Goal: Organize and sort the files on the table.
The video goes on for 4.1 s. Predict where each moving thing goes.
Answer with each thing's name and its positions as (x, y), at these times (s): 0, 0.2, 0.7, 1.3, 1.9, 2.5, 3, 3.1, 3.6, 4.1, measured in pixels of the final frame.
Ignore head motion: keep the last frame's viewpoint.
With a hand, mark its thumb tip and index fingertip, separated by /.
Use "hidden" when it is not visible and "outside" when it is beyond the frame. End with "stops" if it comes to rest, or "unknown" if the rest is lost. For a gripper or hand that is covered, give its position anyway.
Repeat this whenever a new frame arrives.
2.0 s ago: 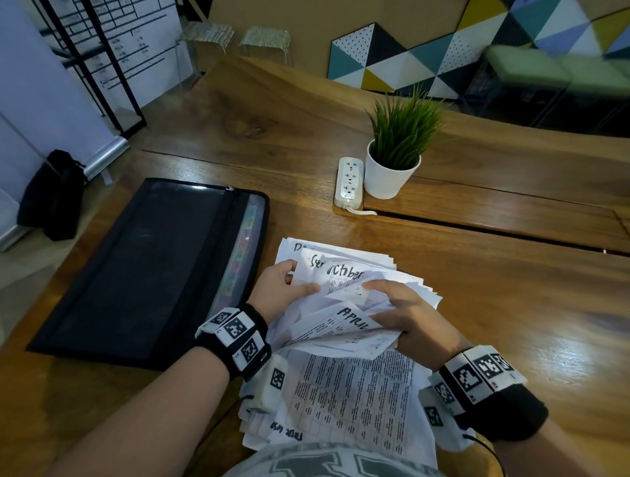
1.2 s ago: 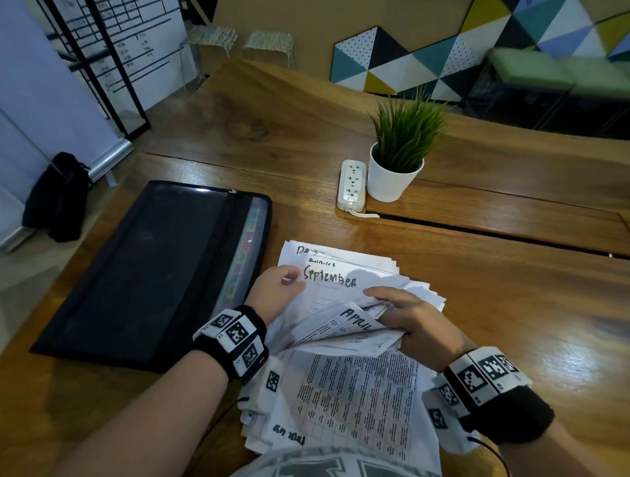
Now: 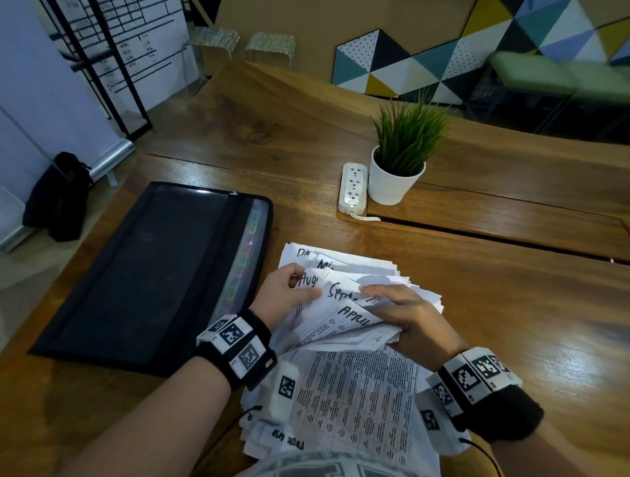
stack of printed papers headed January: (354, 388) (356, 388) (353, 390) (357, 387) (358, 386) (359, 383) (359, 381) (360, 377) (360, 368) (363, 407)
printed sheets marked May: (330, 265) (330, 265) (330, 265) (330, 265) (347, 283) (347, 276) (341, 280) (340, 275) (235, 239) (249, 233)
left hand: (319, 294)/(313, 284) (314, 281)/(316, 279) (322, 279)/(331, 307) (322, 313)/(331, 309) (316, 296)/(316, 285) (334, 294)/(328, 268) (317, 302)/(320, 300) (310, 290)/(304, 296) (187, 194)/(192, 195) (196, 177)/(198, 171)
right hand: (365, 331)/(357, 314) (368, 328)/(363, 317) (366, 330)/(354, 307) (371, 329)/(361, 314) (373, 333)/(365, 316) (373, 329)/(361, 315) (378, 326)/(367, 320) (378, 318)/(368, 318) (358, 302)/(350, 289) (406, 338)/(394, 330)

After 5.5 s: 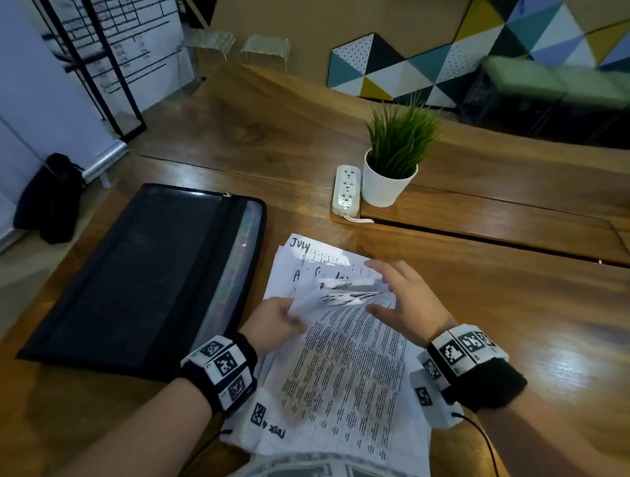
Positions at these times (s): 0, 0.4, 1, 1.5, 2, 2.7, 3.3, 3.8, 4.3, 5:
stack of printed papers headed January: (346, 372) (342, 378) (349, 373) (349, 370) (350, 374) (348, 379) (347, 378) (344, 381) (345, 386) (345, 387)
printed sheets marked May: hidden hidden hidden (321, 262) (317, 267) (311, 275) (316, 277) hidden hidden hidden
left hand: (310, 323)/(313, 321) (319, 333)/(325, 340) (324, 299)/(324, 321) (314, 288)/(292, 318) (305, 279)/(321, 305) (308, 298)/(317, 304) (306, 294)/(318, 301) (310, 288)/(335, 326) (291, 286)/(289, 279) (318, 286)/(312, 293)
right hand: (365, 308)/(362, 263) (373, 318)/(355, 314) (360, 300)/(355, 282) (361, 296)/(364, 258) (369, 304)/(362, 298) (373, 319)/(364, 312) (365, 316)/(359, 315) (363, 320)/(352, 298) (365, 332)/(361, 322) (368, 330)/(356, 313)

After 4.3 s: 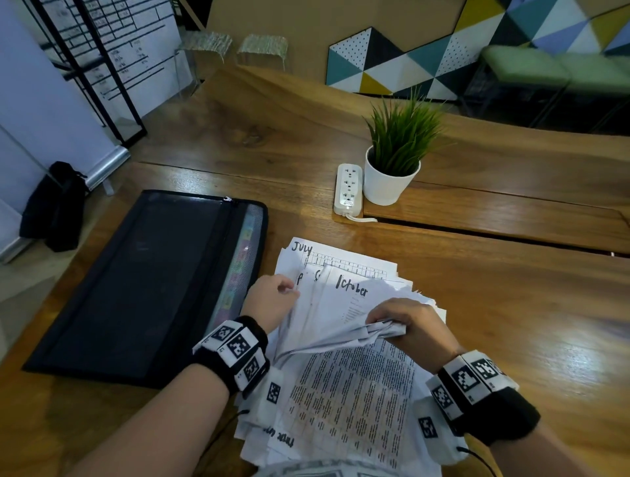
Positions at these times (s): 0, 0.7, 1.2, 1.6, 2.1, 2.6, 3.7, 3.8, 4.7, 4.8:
stack of printed papers headed January: (352, 391) (353, 392) (348, 396) (345, 393) (354, 386) (351, 375) (351, 385) (351, 385) (354, 376) (354, 378)
printed sheets marked June: hidden hidden hidden hidden hidden (323, 267) (319, 285) (319, 285) (219, 219) (199, 204)
left hand: (295, 289)/(292, 282) (321, 290)/(315, 297) (317, 318)/(323, 313) (317, 295)/(313, 284) (294, 294)/(298, 296) (313, 312)/(314, 307) (309, 301)/(306, 296) (311, 300)/(307, 295) (158, 181)/(156, 183) (126, 163)/(126, 172)
right hand: (372, 335)/(367, 325) (374, 333)/(362, 316) (371, 337)/(361, 324) (372, 335)/(362, 327) (373, 331)/(362, 322) (373, 317)/(359, 304) (376, 333)/(366, 325) (377, 331)/(368, 324) (357, 298)/(352, 275) (364, 298)/(360, 275)

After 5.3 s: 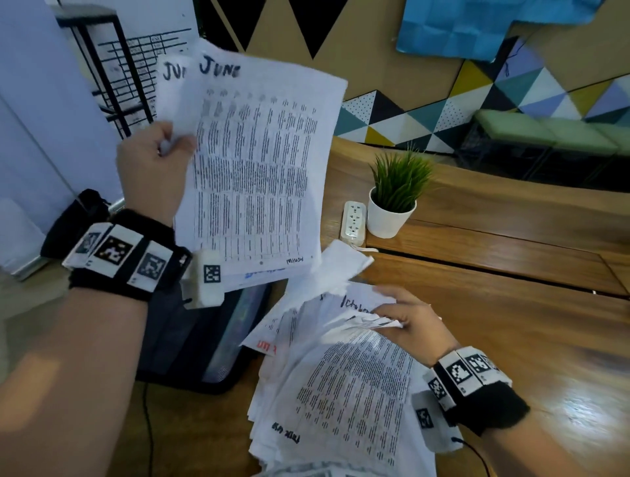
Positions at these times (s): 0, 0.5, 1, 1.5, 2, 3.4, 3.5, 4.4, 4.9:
stack of printed papers headed January: (349, 393) (363, 412) (369, 383) (372, 385) (376, 375) (376, 392) (375, 394) (367, 376) (370, 376)
printed sheets marked June: (254, 172) (329, 247) (337, 280) (337, 290) (346, 286) hidden hidden hidden hidden
left hand: (193, 135)/(195, 150) (281, 220)/(274, 228) (327, 321)/(325, 292) (328, 327)/(326, 322) (336, 315)/(345, 334) (345, 327)/(338, 312) (330, 307)/(323, 305) (319, 298)/(316, 284) (318, 289)/(317, 291)
right hand: (375, 330)/(367, 317) (418, 361)/(421, 359) (387, 311)/(381, 302) (386, 320)/(379, 312) (381, 313)/(383, 278) (392, 334)/(385, 316) (389, 335)/(384, 329) (373, 324)/(356, 308) (354, 322)/(340, 312)

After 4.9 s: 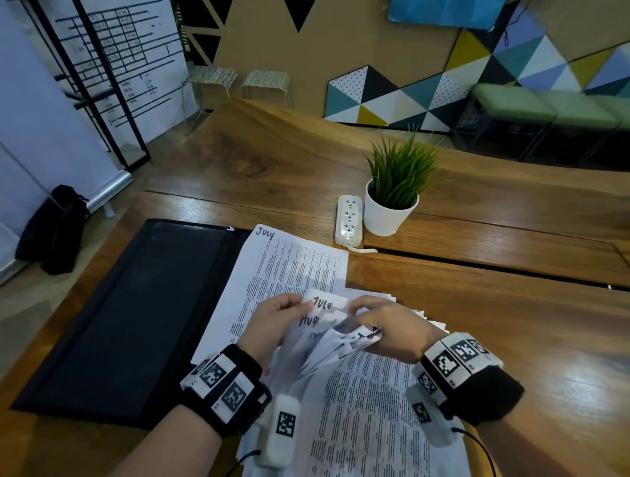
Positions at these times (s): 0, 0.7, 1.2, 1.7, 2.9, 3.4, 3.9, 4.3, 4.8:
stack of printed papers headed January: (374, 408) (366, 408) (365, 407) (374, 424) (370, 430) (371, 412) (376, 344) (441, 254) (427, 310)
printed table sheet marked July: (271, 285) (271, 285) (263, 279) (214, 121) (344, 281) (360, 290) (399, 237) (472, 125) hidden
printed text sheet marked July: (325, 303) (309, 280) (279, 294) (245, 202) (339, 298) hidden hidden hidden hidden
left hand: (311, 306)/(310, 309) (275, 312)/(269, 316) (253, 284)/(249, 288) (201, 142)/(193, 137) (312, 331)/(325, 349) (323, 321)/(310, 307) (320, 337)/(322, 317) (369, 274)/(360, 236) (375, 282)/(367, 266)
right hand: (354, 344)/(338, 332) (360, 351)/(348, 338) (359, 351)/(348, 341) (374, 353)/(362, 338) (371, 335)/(366, 293) (380, 321)/(375, 313) (434, 345)/(454, 314) (468, 314)/(479, 303) (474, 315)/(495, 297)

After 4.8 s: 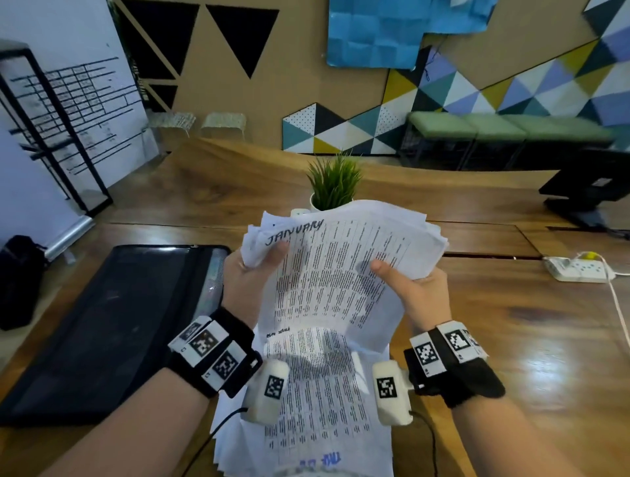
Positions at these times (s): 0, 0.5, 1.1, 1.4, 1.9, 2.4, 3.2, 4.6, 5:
stack of printed papers headed January: (337, 266) (333, 285) (334, 288) (334, 290) (338, 278) (344, 265) (346, 377) (340, 388) (343, 388)
left hand: (289, 242)/(291, 241) (278, 234)/(280, 251) (290, 238)/(278, 233) (280, 235)/(258, 211) (287, 258)/(290, 244) (288, 277)/(292, 265) (301, 375)/(303, 342) (255, 308)/(256, 305) (255, 314)/(258, 309)
right hand: (375, 268)/(386, 252) (398, 248)/(419, 226) (374, 276)/(382, 259) (372, 279)/(379, 264) (368, 278)/(377, 263) (369, 277)/(378, 263) (379, 361)/(391, 336) (309, 300)/(319, 321) (308, 290)/(325, 317)

